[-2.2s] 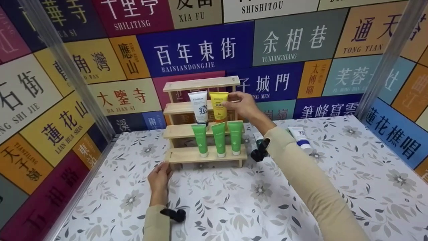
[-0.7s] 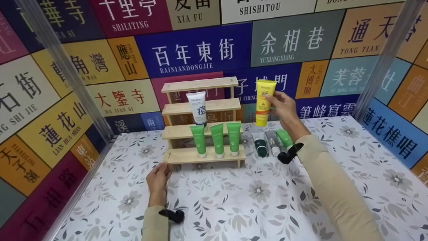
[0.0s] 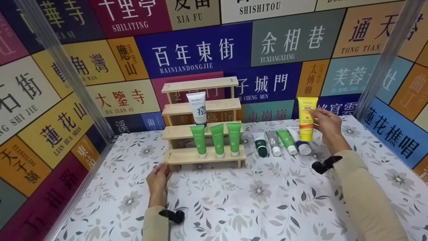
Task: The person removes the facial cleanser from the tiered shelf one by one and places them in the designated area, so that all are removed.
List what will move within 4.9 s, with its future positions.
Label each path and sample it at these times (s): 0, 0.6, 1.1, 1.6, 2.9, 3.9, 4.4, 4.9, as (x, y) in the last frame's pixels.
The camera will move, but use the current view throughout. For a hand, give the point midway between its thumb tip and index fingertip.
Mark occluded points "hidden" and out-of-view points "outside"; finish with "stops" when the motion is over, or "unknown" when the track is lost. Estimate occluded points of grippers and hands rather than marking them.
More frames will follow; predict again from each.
yellow cleanser tube: (306, 118) (318, 138) (319, 145) (319, 146) (315, 141) stops
right hand: (315, 106) (327, 124) (326, 132) (326, 137) (319, 126) (249, 90) (225, 90) (211, 95)

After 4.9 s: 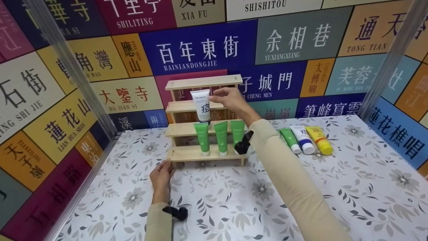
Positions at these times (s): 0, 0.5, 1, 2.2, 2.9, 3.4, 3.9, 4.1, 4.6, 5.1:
white and blue cleanser tube: (202, 106) (202, 107) (202, 107) (243, 82) (273, 102) (278, 128) (278, 147) (275, 152) (272, 163) (270, 170)
right hand: (216, 92) (211, 93) (210, 97) (252, 72) (288, 91) (290, 112) (289, 129) (285, 133) (280, 145) (277, 151)

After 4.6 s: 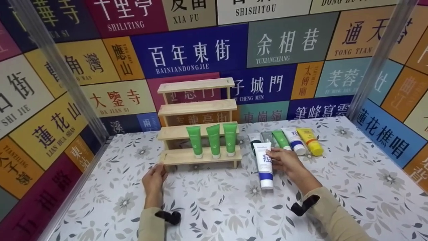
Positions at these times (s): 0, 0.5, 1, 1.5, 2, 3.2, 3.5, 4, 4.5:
white and blue cleanser tube: (264, 165) (262, 171) (262, 174) stops
green cleanser tube: (230, 139) (230, 139) (230, 139) (230, 139) (230, 139) (230, 139) (230, 139) (230, 139) (239, 135)
right hand: (272, 146) (270, 153) (268, 155) (269, 155) (270, 151) (241, 128) (237, 130) (235, 134) (244, 130)

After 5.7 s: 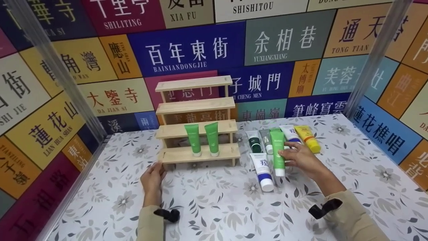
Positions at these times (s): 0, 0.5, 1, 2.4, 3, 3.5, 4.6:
green cleanser tube: (278, 153) (277, 168) stops
green cleanser tube: (213, 139) (213, 139) (213, 139) (213, 139) (213, 139) (213, 139) (225, 140)
right hand: (284, 144) (281, 159) (281, 161) (266, 141) (237, 127) (225, 129) (229, 133)

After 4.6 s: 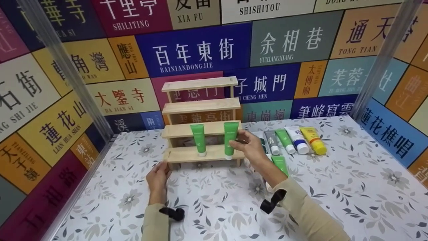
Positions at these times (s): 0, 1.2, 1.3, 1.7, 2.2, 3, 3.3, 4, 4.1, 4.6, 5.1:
green cleanser tube: (230, 140) (295, 141) (298, 144) (301, 156) (298, 166) (297, 171) stops
right hand: (234, 134) (299, 134) (303, 136) (306, 146) (301, 157) (301, 162) (301, 162) (303, 161) (303, 159) (286, 141) (263, 135)

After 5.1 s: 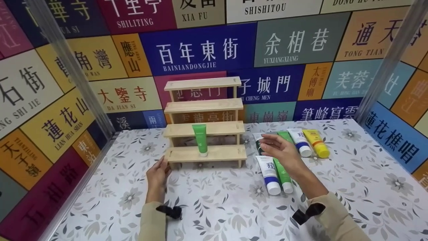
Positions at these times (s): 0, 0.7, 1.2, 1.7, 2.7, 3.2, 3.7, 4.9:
green cleanser tube: (201, 140) (201, 140) (201, 140) (201, 139) (208, 140) (232, 137) (268, 131) (312, 160)
right hand: (266, 137) (225, 130) (214, 132) (207, 135) (213, 137) (236, 134) (271, 129) (320, 153)

